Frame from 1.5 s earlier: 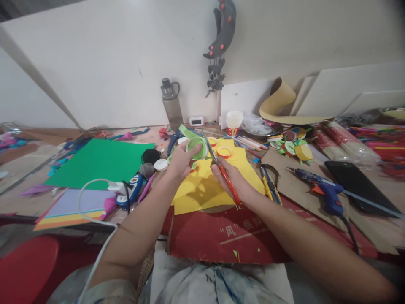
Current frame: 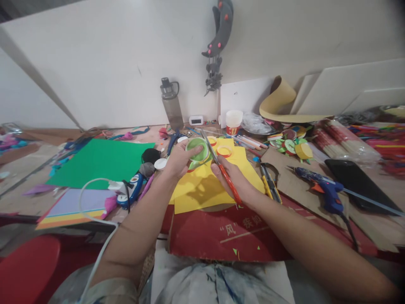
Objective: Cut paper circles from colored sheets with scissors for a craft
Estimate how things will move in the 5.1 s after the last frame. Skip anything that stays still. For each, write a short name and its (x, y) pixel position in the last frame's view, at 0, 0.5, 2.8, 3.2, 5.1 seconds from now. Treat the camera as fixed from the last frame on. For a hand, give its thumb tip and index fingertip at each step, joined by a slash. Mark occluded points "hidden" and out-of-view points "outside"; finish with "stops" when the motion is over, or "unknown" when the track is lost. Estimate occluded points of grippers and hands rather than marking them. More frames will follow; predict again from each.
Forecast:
red-handled scissors: (220, 166) (220, 166) (243, 143) (241, 142) (249, 139)
light green paper scrap: (201, 162) (199, 163) (214, 174) (216, 177) (243, 279)
orange cap on yellow paper: (212, 141) (212, 141) (212, 141) (212, 141) (218, 160)
yellow paper piece with orange cap: (224, 151) (224, 151) (224, 151) (224, 151) (237, 162)
left hand: (209, 151)/(201, 145) (207, 150)/(200, 144) (198, 146)/(197, 137) (213, 166)/(213, 167) (226, 155)/(221, 151)
right hand: (207, 164)/(214, 170) (207, 164)/(215, 172) (227, 135)/(234, 145) (225, 135)/(230, 144) (233, 134)/(241, 141)

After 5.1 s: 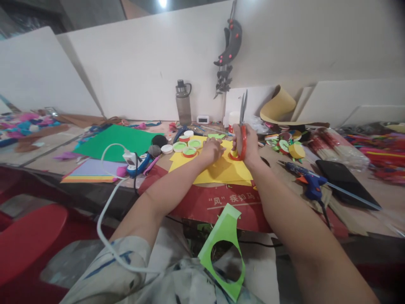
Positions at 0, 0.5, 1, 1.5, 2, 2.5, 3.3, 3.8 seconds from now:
red-handled scissors: (242, 129) (241, 131) (246, 128) (227, 139) (222, 144) stops
orange cap on yellow paper: (218, 154) (216, 157) (213, 143) (195, 124) (197, 122) (203, 123) stops
yellow paper piece with orange cap: (234, 155) (231, 156) (228, 141) (209, 106) (214, 105) (221, 107) (221, 109) (222, 112)
left hand: (225, 149)/(221, 146) (219, 156)/(219, 154) (211, 138)/(214, 138) (193, 118)/(190, 116) (196, 115)/(194, 117) (202, 118)/(200, 118) stops
right hand: (229, 123)/(236, 132) (229, 125)/(236, 133) (234, 121)/(239, 129) (214, 135)/(223, 140) (208, 143)/(216, 149) stops

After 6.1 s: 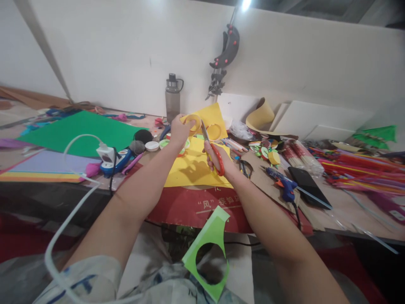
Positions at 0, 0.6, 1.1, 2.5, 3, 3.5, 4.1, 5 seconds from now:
red-handled scissors: (211, 148) (213, 147) (212, 148) (215, 143) (214, 144) (225, 139) (235, 136) (241, 134)
light green paper scrap: (208, 251) (208, 251) (208, 251) (208, 251) (208, 251) (208, 251) (208, 251) (231, 262)
orange cap on yellow paper: (192, 123) (196, 126) (193, 129) (194, 126) (198, 122) (200, 135) (210, 146) (207, 153)
yellow paper piece with orange cap: (215, 129) (219, 135) (216, 138) (206, 156) stops
left hand: (194, 121)/(190, 119) (200, 126)/(197, 122) (198, 130)/(197, 125) (198, 123)/(196, 120) (201, 118)/(199, 117) (203, 133)/(200, 129) (216, 152)/(211, 153) (222, 237)/(225, 232)
right hand: (201, 139)/(204, 151) (203, 139)/(207, 152) (201, 139)/(207, 153) (206, 134)/(206, 145) (203, 138)/(206, 146) (212, 133)/(219, 139) (223, 127)/(227, 135) (231, 123)/(231, 132)

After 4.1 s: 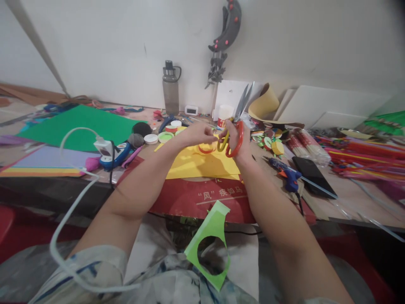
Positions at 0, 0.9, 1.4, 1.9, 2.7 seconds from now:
red-handled scissors: (235, 125) (242, 123) (239, 124) (240, 125) (227, 128)
light green paper scrap: (209, 243) (232, 250) (203, 245) stops
orange cap on yellow paper: (209, 137) (207, 145) (207, 146) (207, 148) (196, 114)
left hand: (215, 144)/(211, 145) (222, 227)/(224, 223) (225, 169)/(215, 166) (208, 146)/(204, 145) (194, 110)/(190, 106)
right hand: (223, 116)/(227, 125) (231, 111)/(232, 121) (227, 115)/(230, 124) (227, 117)/(230, 124) (212, 127)/(220, 129)

